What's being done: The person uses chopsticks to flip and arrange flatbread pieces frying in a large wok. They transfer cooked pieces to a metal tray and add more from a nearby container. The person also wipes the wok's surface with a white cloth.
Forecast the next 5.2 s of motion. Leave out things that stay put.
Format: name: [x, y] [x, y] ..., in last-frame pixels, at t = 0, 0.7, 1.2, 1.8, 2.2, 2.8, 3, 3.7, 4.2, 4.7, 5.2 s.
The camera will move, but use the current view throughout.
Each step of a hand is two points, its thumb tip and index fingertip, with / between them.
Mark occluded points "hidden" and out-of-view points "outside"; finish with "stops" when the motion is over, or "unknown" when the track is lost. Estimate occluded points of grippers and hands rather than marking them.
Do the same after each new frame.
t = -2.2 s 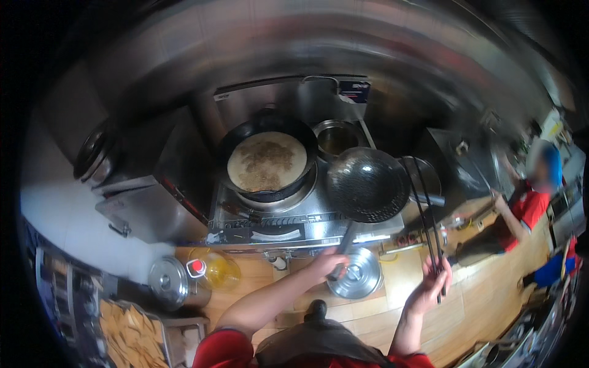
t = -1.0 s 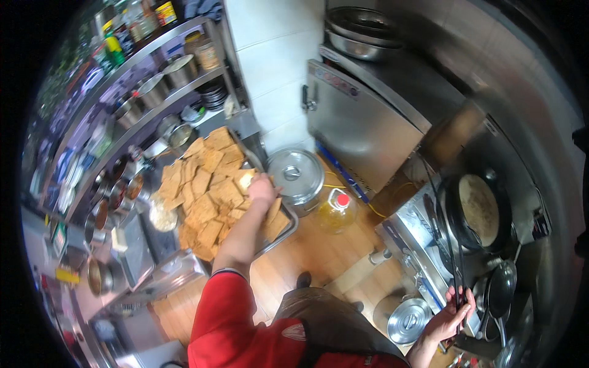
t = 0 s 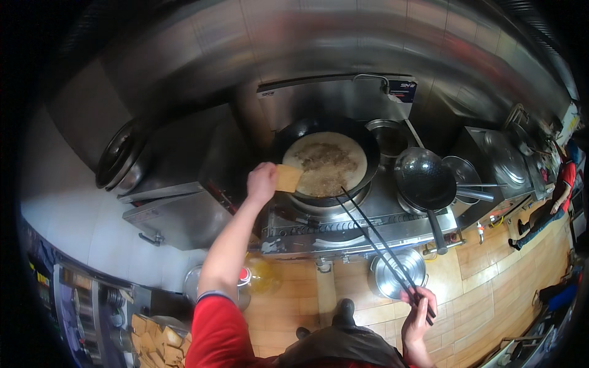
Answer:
long black chopsticks: [387, 253] [384, 248] [269, 288] [233, 307] [274, 300] [369, 259] [391, 256] [387, 229] [319, 195] [305, 184] [305, 179]
square flatbread piece: [287, 178] [314, 174] hidden hidden hidden hidden hidden hidden hidden hidden hidden
square flatbread piece with pale center: [169, 337] [169, 337] [169, 337] [169, 337] [157, 326] [263, 182] [300, 166] [300, 185] [293, 188] [283, 178] hidden
left hand: [275, 172]/[274, 171] [283, 193]/[286, 182] [169, 351]/[166, 350] [171, 332]/[166, 329] [153, 330]/[150, 328] [250, 181]/[247, 179] [289, 163]/[286, 158] [277, 181]/[278, 176] [242, 326]/[241, 327] [259, 348]/[255, 347] [265, 356]/[258, 353]
right hand: [426, 299]/[420, 289] [424, 296]/[419, 285] [317, 316]/[311, 303] [274, 339]/[271, 324] [320, 331]/[313, 319] [411, 299]/[405, 289] [429, 295]/[422, 287] [428, 268]/[420, 260] [332, 196]/[331, 195] [317, 183]/[316, 182] [331, 179]/[330, 171]

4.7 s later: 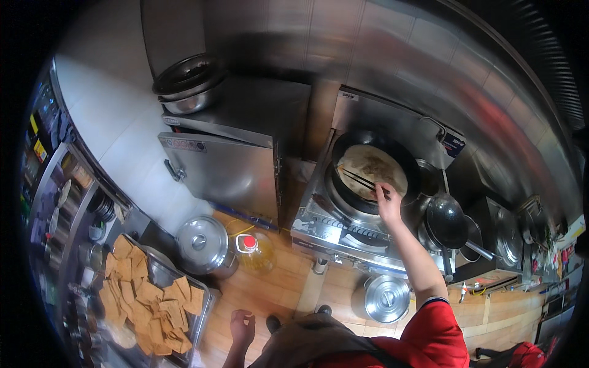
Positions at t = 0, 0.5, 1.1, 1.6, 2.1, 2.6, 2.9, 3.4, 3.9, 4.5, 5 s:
long black chopsticks: [366, 183] [369, 179] [357, 197] [363, 202] [361, 204] [360, 206] [365, 204] [367, 205] [366, 203] [391, 208] [438, 234]
square flatbread piece with white patch: hidden hidden hidden hidden hidden hidden hidden [151, 298] [176, 307] [195, 237] [363, 173]
golden square flatbread piece: hidden hidden hidden [170, 315] [162, 276] stops
left hand: [253, 317]/[250, 315] [256, 328]/[250, 322] [177, 310]/[162, 300] [173, 321]/[170, 322] [173, 311]/[163, 303] [166, 310]/[167, 304] [169, 311]/[171, 307] [153, 304]/[147, 303] [165, 303]/[163, 305] [186, 233]/[184, 230] [358, 167]/[354, 163]
right hand: [378, 186]/[376, 185] [393, 187]/[392, 181] [380, 210]/[379, 203] [387, 216]/[386, 207] [387, 220]/[386, 212] [385, 222]/[384, 213] [391, 222]/[391, 213] [393, 225]/[392, 217] [393, 223]/[391, 215] [415, 239]/[412, 232] [448, 261]/[447, 255]

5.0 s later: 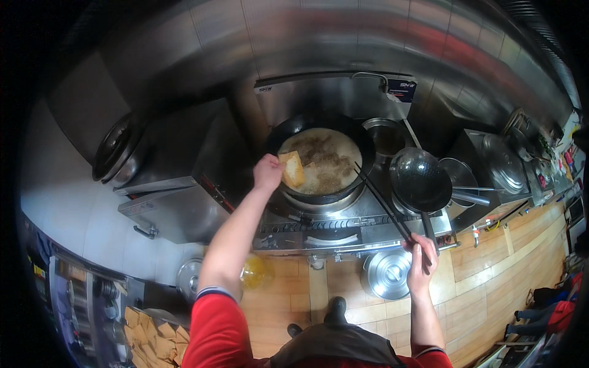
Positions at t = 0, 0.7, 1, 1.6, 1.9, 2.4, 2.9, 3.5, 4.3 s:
long black chopsticks: [393, 215] [357, 212] [323, 193] [313, 180] [308, 187] [259, 265] [309, 236] [373, 196] [385, 189]
square flatbread piece with pale speckles: hidden hidden [180, 353] [180, 357] [188, 355] [155, 326] [223, 228] [329, 168] hidden
left hand: [283, 166]/[278, 164] [255, 228]/[249, 222] [204, 338]/[201, 337] [188, 365]/[181, 363] [188, 350]/[186, 350] [152, 328]/[151, 326] [217, 219]/[216, 214] [319, 161]/[326, 153] [231, 330]/[221, 323]
right hand: [417, 244]/[413, 237] [388, 234]/[382, 228] [364, 185]/[357, 186] [341, 170]/[337, 167] [352, 190]/[348, 185] [297, 267]/[290, 262] [361, 243]/[348, 237] [417, 211]/[406, 208] [415, 182]/[409, 182]

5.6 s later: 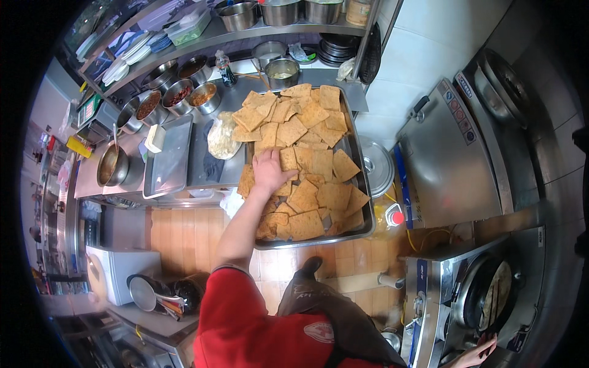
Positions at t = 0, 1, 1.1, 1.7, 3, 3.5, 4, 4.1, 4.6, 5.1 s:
long black chopsticks: [492, 308] [490, 310] [489, 311] [484, 314] [483, 324] [480, 323] [480, 329] [479, 337] [481, 345] [488, 351]
small flatbread piece with pale patch: hidden hidden hidden hidden [304, 199] [324, 185] [359, 193] [366, 195] [401, 204] [507, 310]
left hand: [293, 168]/[277, 147] [276, 162]/[268, 143] [281, 170]/[276, 146] [287, 167]/[297, 150] [304, 195]/[307, 189] [321, 193]/[323, 185] [325, 184]/[328, 180] [320, 182]/[323, 180] [405, 193]/[404, 192] [506, 292]/[509, 293]
right hand: [498, 339]/[496, 332] [493, 341]/[492, 336] [493, 341]/[491, 336] [488, 342]/[487, 338] [480, 352]/[481, 345] [478, 351]/[480, 345] [474, 356]/[477, 350] [472, 359]/[475, 353] outside/[473, 365] outside/[483, 364]

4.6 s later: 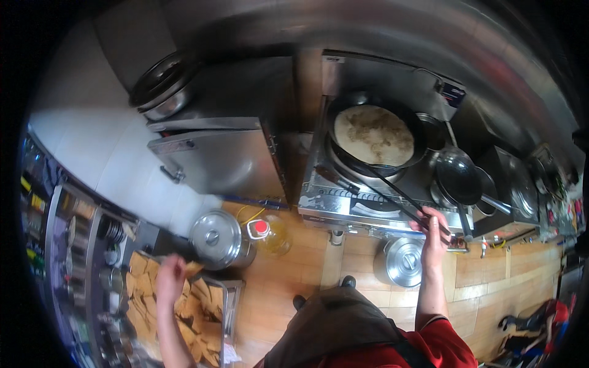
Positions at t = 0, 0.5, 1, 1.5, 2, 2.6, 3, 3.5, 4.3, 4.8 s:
long black chopsticks: [399, 195] [416, 181] [434, 137] [413, 116] [392, 113] [429, 145] [422, 152] [427, 145] [409, 146] [428, 133]
small flatbread piece with pale patch: [191, 270] [358, 153] [411, 129] [399, 117] hidden hidden hidden hidden hidden hidden
left hand: [183, 264]/[182, 265] [338, 147]/[341, 143] [371, 165]/[374, 150] [276, 275]/[269, 269] [288, 302]/[279, 296] [281, 315]/[274, 312] [279, 333]/[276, 336] [284, 318]/[281, 319] [285, 328]/[283, 328] [283, 329]/[278, 329]
right hand: [435, 216]/[426, 208] [451, 188]/[438, 186] [453, 141]/[447, 140] [423, 118]/[421, 118] [403, 119]/[401, 115] [438, 142]/[438, 142] [433, 145]/[429, 147] [447, 139]/[442, 140] [417, 138]/[415, 141] [447, 128]/[442, 129]

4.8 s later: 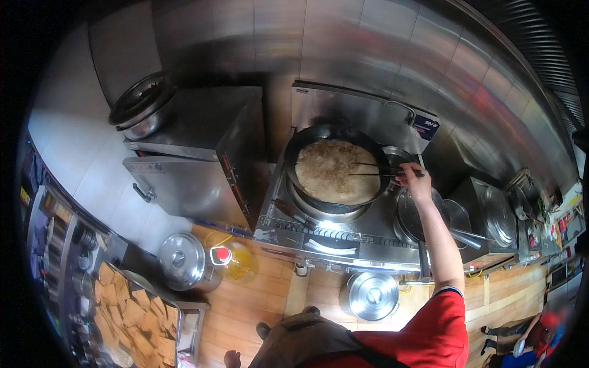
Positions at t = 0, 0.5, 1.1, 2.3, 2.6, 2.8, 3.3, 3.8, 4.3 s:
long black chopsticks: [384, 170] [369, 166] [371, 183] [342, 153] [367, 148] [383, 157] [379, 178] [390, 192] [375, 185]
right hand: [405, 165]/[400, 166] [378, 159]/[377, 161] [387, 172]/[384, 175] [343, 148]/[347, 147] [371, 141]/[372, 141] [380, 152]/[381, 151] [389, 173]/[387, 174] [415, 179]/[409, 182] [388, 178]/[383, 180]

